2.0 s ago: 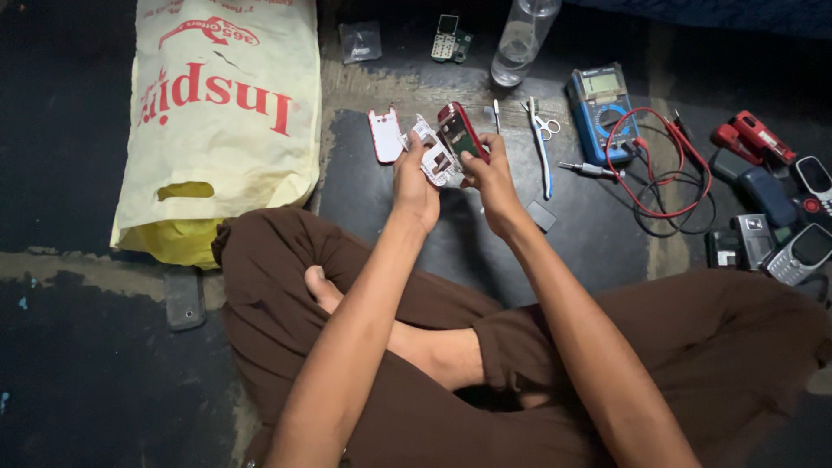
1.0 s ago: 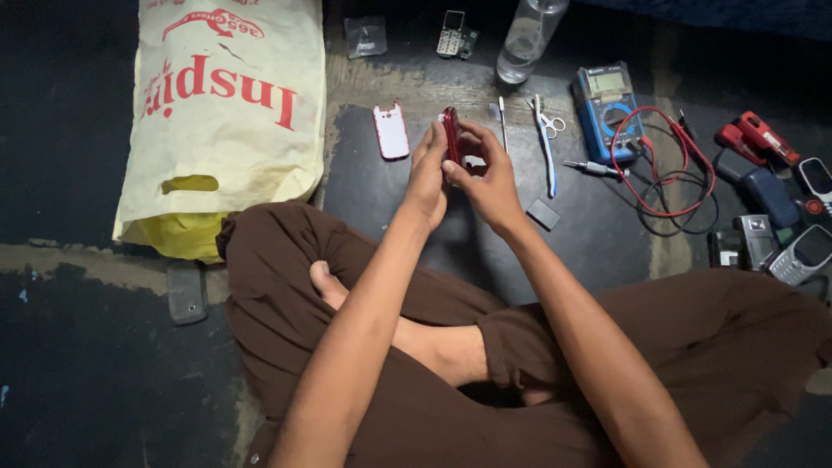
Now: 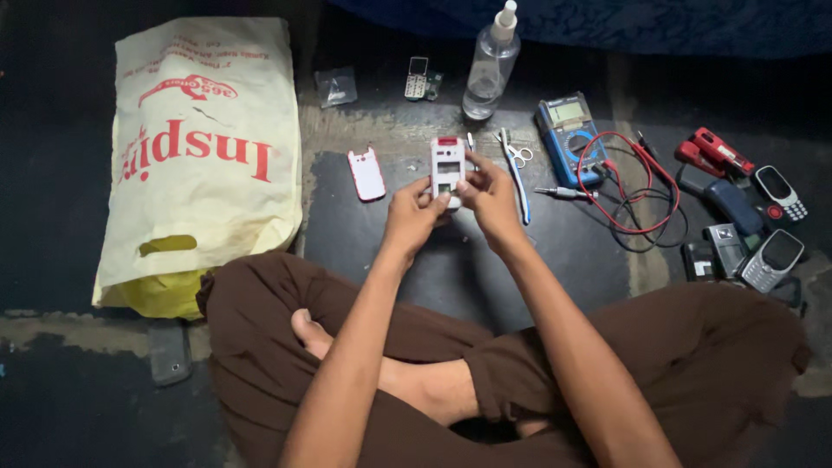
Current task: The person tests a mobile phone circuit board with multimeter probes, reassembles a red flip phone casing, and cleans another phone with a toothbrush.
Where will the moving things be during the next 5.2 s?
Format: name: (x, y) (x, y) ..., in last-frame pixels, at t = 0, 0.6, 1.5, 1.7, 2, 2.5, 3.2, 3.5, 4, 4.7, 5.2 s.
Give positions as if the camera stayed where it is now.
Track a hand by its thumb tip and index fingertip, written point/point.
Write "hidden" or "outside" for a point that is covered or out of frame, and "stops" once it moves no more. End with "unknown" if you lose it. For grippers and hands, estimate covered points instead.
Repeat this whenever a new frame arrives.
red flip phone body: (449, 170) (451, 170) (461, 185) (455, 184) (469, 176) (454, 169) (460, 172) (459, 175) (458, 179) (457, 179) (435, 166)
white inner phone frame: (447, 173) (450, 172) (461, 186) (456, 185) (473, 177) (460, 170) (466, 175) (464, 177) (463, 181) (460, 182) (443, 166)
left hand: (446, 197)/(446, 178) (446, 199)/(443, 181) (467, 212)/(460, 192) (459, 212)/(457, 192) (469, 212)/(463, 191) (448, 200)/(438, 185) (453, 196)/(443, 182) (455, 202)/(445, 181) (454, 205)/(448, 184) (456, 205)/(442, 195) (433, 180)/(439, 172)
right hand: (458, 187)/(461, 154) (457, 183)/(459, 162) (475, 161)/(468, 161) (472, 162)/(462, 164) (485, 153)/(477, 160) (470, 156)/(474, 141) (459, 165)/(473, 144) (459, 165)/(471, 147) (457, 167)/(464, 158) (476, 151)/(468, 143) (455, 172)/(458, 151)

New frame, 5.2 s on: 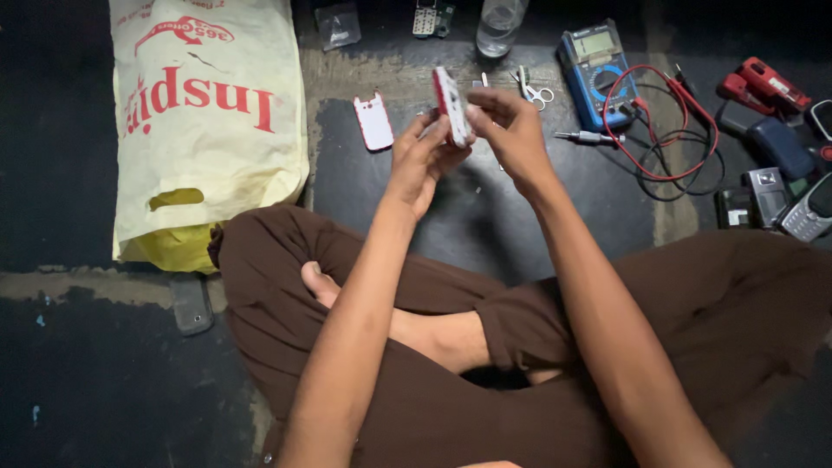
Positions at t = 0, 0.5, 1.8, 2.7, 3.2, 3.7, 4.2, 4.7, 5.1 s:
red flip phone body: (446, 107) (433, 107) (427, 113) (466, 106) (452, 106) (426, 128) (436, 127) (464, 113) (447, 111)
white inner phone frame: (454, 107) (440, 105) (434, 110) (466, 107) (453, 109) (432, 125) (442, 124) (460, 115) (438, 111)
left hand: (443, 122)/(450, 113) (434, 118)/(440, 109) (429, 119)/(439, 122) (460, 135)/(458, 117) (443, 116)/(448, 119) (417, 103)/(421, 91) (434, 112)/(427, 89) (436, 119)/(447, 103) (448, 121)/(438, 99)
right hand: (467, 112)/(471, 89) (453, 149)/(452, 128) (463, 136)/(453, 119) (472, 126)/(470, 125) (461, 127)/(461, 115) (451, 132)/(445, 140) (450, 160)/(451, 143) (455, 149)/(470, 123) (450, 151)/(451, 118)

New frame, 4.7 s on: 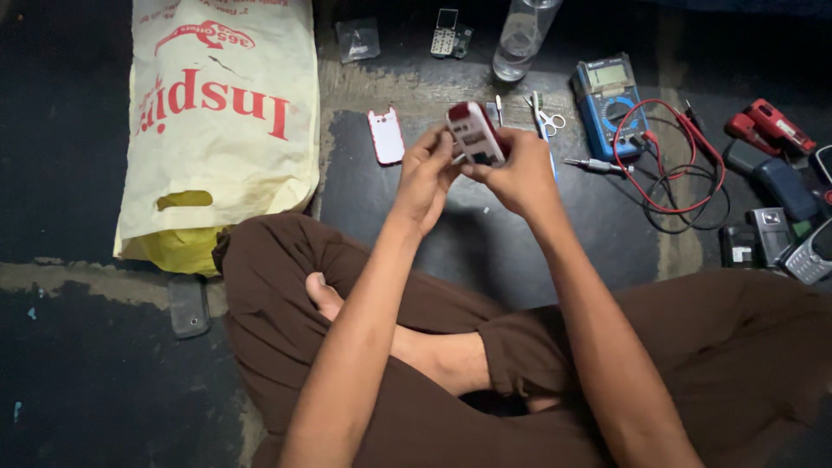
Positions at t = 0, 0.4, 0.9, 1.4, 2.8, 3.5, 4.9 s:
red flip phone body: (478, 134) (461, 130) (454, 136) (456, 136) (473, 139) (480, 130) (458, 129)
white inner phone frame: (474, 135) (453, 130) (448, 138) (456, 135) (475, 131) (480, 122) (453, 113)
left hand: (451, 138)/(462, 122) (462, 140)/(453, 117) (460, 143)/(431, 104) (449, 131)/(436, 108) (462, 149)/(468, 129) (451, 139)/(465, 112) (453, 141)/(443, 114)
right hand: (467, 169)/(484, 144) (462, 170)/(466, 137) (473, 173)/(461, 140) (484, 150)/(472, 122) (490, 141)/(484, 121) (478, 138)/(483, 109) (473, 149)/(477, 122)

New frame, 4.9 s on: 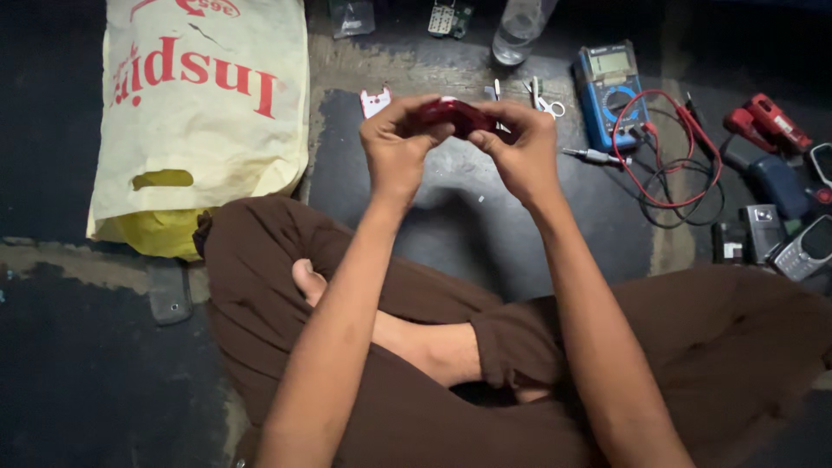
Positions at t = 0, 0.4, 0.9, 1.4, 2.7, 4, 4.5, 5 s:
red flip phone body: (455, 117) (457, 120) (458, 115) (466, 127) (446, 138) (463, 141) (424, 129) (429, 127)
white inner phone frame: (450, 100) (454, 109) (462, 112) (469, 115) hidden hidden hidden hidden
left hand: (449, 130)/(439, 101) (447, 130)/(430, 103) (447, 132)/(435, 109) (469, 135)/(459, 119) (441, 119)/(438, 116) (467, 159)/(457, 122) (433, 124)/(417, 109) (420, 103)/(438, 107)
right hand: (470, 139)/(474, 111) (473, 135)/(482, 110) (486, 118)/(494, 101) (474, 134)/(474, 109) (458, 143)/(459, 122) (469, 136)/(469, 123) (440, 147)/(441, 144) (442, 150)/(450, 135)

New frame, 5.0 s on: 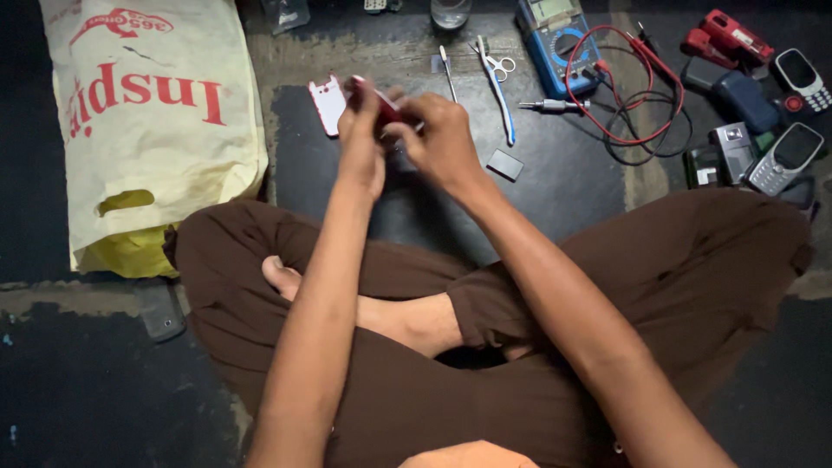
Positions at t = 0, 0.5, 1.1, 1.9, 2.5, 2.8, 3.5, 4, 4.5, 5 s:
red flip phone body: (378, 107) (360, 112) (363, 116) (413, 95) (406, 77) (413, 83) (407, 77) (410, 81) (397, 68) (391, 63)
white inner phone frame: hidden (362, 112) (367, 111) (413, 87) (401, 67) (408, 74) (400, 68) (405, 74) (395, 57) (390, 53)
left hand: (363, 84)/(388, 85) (315, 96)/(362, 70) (333, 99)/(351, 77) (405, 107)/(401, 80) (387, 88)/(386, 54) (384, 104)/(391, 64) (403, 87)/(391, 53) (391, 89)/(390, 61) (396, 82)/(387, 52) (392, 83)/(389, 54)
right hand: (395, 128)/(400, 111) (402, 101)/(433, 47) (381, 158)/(372, 111) (422, 106)/(422, 75) (399, 84)/(404, 54) (409, 85)/(417, 68) (417, 84)/(415, 56) (416, 90)/(413, 61) (403, 85)/(413, 44) (410, 82)/(423, 38)

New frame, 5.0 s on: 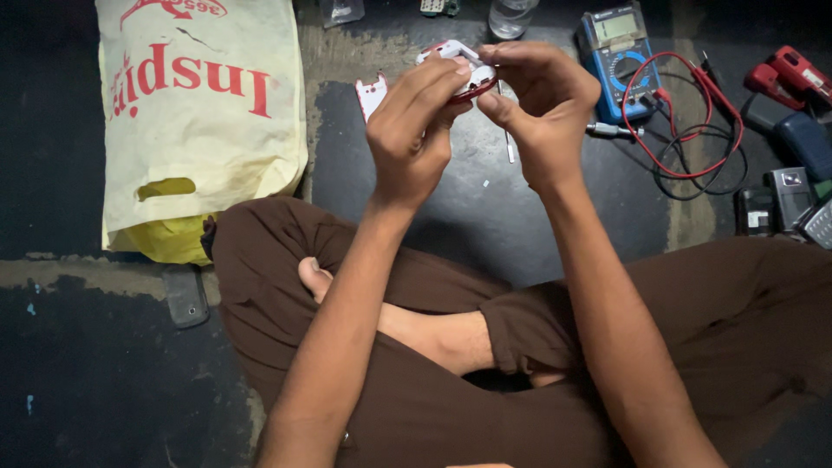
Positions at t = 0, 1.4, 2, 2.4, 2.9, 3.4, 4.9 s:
red flip phone body: (463, 78) (479, 76) (464, 101) (477, 89) (472, 92) (476, 93) (500, 112)
white inner phone frame: (463, 68) (482, 78) (463, 103) (487, 83) (487, 87) (494, 82) hidden
red phone back cover with white inside: (372, 100) (377, 112) (434, 78) (469, 84) (468, 88) (471, 89) (500, 110)
left hand: (459, 98)/(465, 70) (379, 79)/(338, 71) (444, 66)/(424, 70) (476, 112)/(454, 70) (481, 120)/(454, 79) (483, 127)/(462, 80) (489, 120)/(480, 107)
right hand: (480, 99)/(499, 55) (496, 112)/(482, 73) (472, 114)/(467, 91) (482, 97)/(469, 82) (485, 98)/(477, 81) (491, 95)/(479, 82) (529, 85)/(523, 95)

